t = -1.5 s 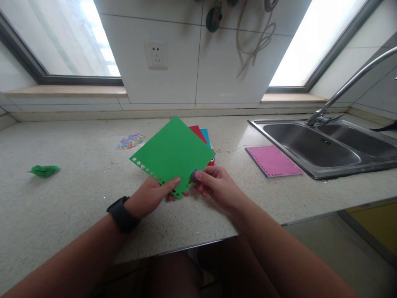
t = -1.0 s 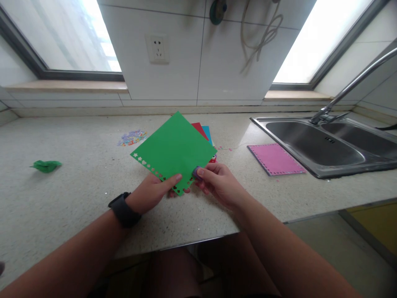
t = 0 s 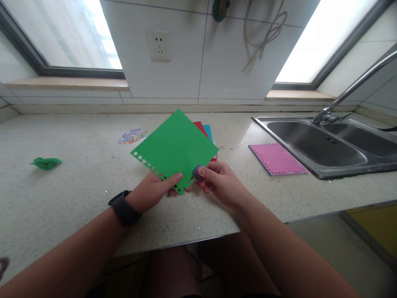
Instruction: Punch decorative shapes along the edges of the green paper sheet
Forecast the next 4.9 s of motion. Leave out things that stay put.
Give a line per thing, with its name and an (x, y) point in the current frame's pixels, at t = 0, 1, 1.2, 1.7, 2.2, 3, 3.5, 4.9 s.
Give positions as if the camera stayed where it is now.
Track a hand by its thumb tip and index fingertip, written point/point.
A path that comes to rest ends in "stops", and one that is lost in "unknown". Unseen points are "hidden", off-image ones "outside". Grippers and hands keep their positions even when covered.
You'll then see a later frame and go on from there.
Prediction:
green paper sheet: (176, 150) (175, 148) (175, 149) (173, 145) (172, 148) (180, 153) (181, 148) (152, 133)
purple craft punch: (198, 172) (208, 165) (220, 158) (224, 164) stops
left hand: (186, 174)/(185, 180) (184, 173)/(184, 178) (181, 171)/(183, 177) (176, 165)/(180, 174) (172, 163)/(178, 173) (159, 157)/(180, 165) (160, 157)/(178, 166) (156, 151)/(155, 155)
right hand: (196, 169)/(200, 177) (208, 160)/(207, 169) (221, 153)/(215, 161) (218, 164)/(220, 166) (227, 142)/(224, 148) (200, 146)/(201, 151) (202, 142)/(205, 150) (217, 139)/(214, 140)

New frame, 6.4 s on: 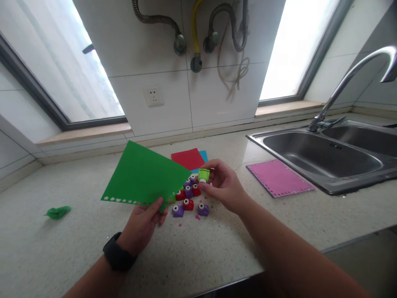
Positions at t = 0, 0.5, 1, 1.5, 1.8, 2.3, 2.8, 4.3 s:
green paper sheet: (146, 176) (144, 178) (146, 178) (156, 176) (161, 177) (162, 178) (160, 178) (158, 179)
lime green craft punch: (203, 175) (201, 185) (198, 184) (194, 181) (190, 187) (187, 190) stops
left hand: (165, 198)/(165, 198) (165, 197)/(163, 199) (166, 199)/(165, 201) (167, 200)/(168, 202) (167, 201)/(169, 203) (170, 201)/(169, 208) stops
right hand: (198, 186)/(205, 171) (194, 200)/(203, 182) (191, 198)/(196, 181) (190, 182)/(191, 186) (187, 185)/(187, 187) (182, 190)/(186, 193) (180, 193)/(185, 194) (178, 191)/(188, 195)

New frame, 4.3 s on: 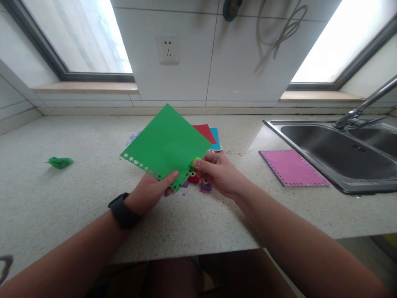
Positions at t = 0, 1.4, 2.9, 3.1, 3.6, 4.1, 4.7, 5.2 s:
lime green craft punch: (196, 163) (197, 164) (204, 157) (210, 153) (211, 164) (212, 166) (212, 163) (213, 162)
left hand: (181, 172)/(177, 177) (181, 171)/(175, 177) (177, 170)/(175, 177) (174, 168)/(175, 171) (168, 168)/(177, 158) (165, 167)/(177, 158) (162, 165)/(173, 159) (162, 165)/(172, 157)
right hand: (191, 161)/(199, 167) (191, 161)/(199, 168) (202, 151)/(205, 159) (209, 146)/(207, 154) (206, 166)/(214, 172) (209, 161)/(216, 167) (210, 157)/(212, 162) (209, 160)/(211, 161)

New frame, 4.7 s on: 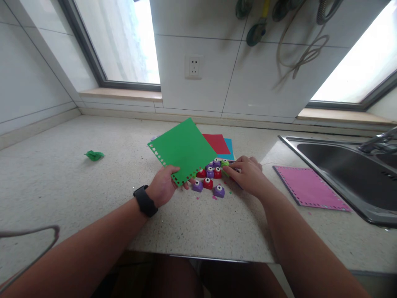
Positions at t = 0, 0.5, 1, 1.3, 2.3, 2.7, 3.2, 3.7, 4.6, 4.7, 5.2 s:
green paper sheet: (184, 151) (183, 150) (181, 149) (182, 149) (178, 149) (176, 148) (175, 148) (174, 149) (176, 150) (176, 150) (184, 151)
red craft punch: (218, 173) (218, 173) (218, 173) (218, 173) (235, 159) (232, 163) (234, 163) (234, 163) (227, 166) (227, 166) (223, 168)
left hand: (181, 168)/(190, 164) (181, 168)/(190, 162) (181, 168)/(189, 162) (181, 168)/(188, 162) (188, 168)/(187, 164) (188, 170)/(187, 165) (189, 170)/(188, 166) (188, 169)/(187, 166) (189, 170)/(187, 168) (189, 170)/(188, 168) (191, 173)/(192, 175)
right hand: (224, 166)/(225, 171) (223, 169)/(225, 170) (227, 172)/(234, 175) (218, 176)/(222, 169) (229, 165)/(230, 154) (224, 170)/(227, 159) (224, 170)/(227, 159) (225, 169)/(227, 160) (218, 172)/(216, 164) (218, 171)/(216, 165) (218, 169)/(216, 171)

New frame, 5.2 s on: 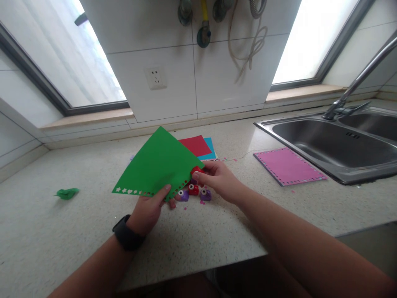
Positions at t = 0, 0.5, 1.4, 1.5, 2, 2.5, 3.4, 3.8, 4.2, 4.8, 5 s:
green paper sheet: (159, 165) (163, 166) (164, 167) (164, 167) (164, 167) (164, 167) (165, 166) (169, 166) (173, 165) (178, 170) (179, 166)
red craft punch: (196, 174) (193, 177) (193, 179) (193, 179) (193, 178) (194, 178) (213, 172) (215, 174) (211, 177) hidden hidden
left hand: (171, 185)/(174, 187) (175, 187)/(178, 185) (176, 188)/(180, 185) (176, 187)/(181, 187) (176, 188)/(181, 184) (177, 189)/(181, 181) (170, 184)/(172, 184) (171, 184)/(173, 184) (172, 184)/(174, 182) (174, 186)/(176, 187) (174, 187)/(172, 194)
right hand: (191, 175)/(192, 177) (188, 174)/(192, 182) (186, 175)/(193, 184) (186, 175)/(193, 184) (186, 175)/(193, 185) (186, 177)/(192, 185) (203, 174)/(213, 179) (203, 178)/(209, 181) (206, 175)/(211, 181) (199, 168)/(206, 175) (201, 165)/(206, 172)

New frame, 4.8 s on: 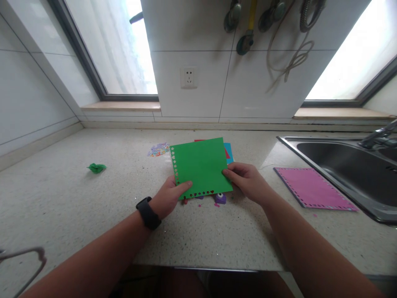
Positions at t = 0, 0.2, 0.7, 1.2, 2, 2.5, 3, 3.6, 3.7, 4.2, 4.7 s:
green paper sheet: (200, 168) (202, 165) (206, 161) (205, 161) (202, 162) (202, 163) (182, 151) (184, 151) (184, 151) (173, 153) (167, 160)
purple craft punch: (212, 179) (212, 179) (212, 179) (212, 179) (212, 179) (212, 179) (212, 179) (212, 178) (213, 178) (242, 155) (242, 168)
left hand: (195, 182)/(195, 183) (194, 183)/(191, 189) (195, 184)/(189, 193) (195, 184)/(191, 194) (197, 190)/(195, 197) (196, 187)/(195, 196) (184, 169)/(182, 175) (186, 169)/(183, 174) (186, 169)/(183, 175) (191, 175)/(185, 174) (192, 175)/(184, 184)
right hand: (222, 170)/(226, 179) (225, 168)/(227, 175) (229, 164)/(229, 170) (229, 164)/(229, 169) (225, 165)/(226, 171) (226, 165)/(226, 171) (228, 163)/(224, 165) (208, 180)/(211, 175) (211, 179)/(212, 175) (242, 159)/(240, 154) (229, 180)/(235, 163)

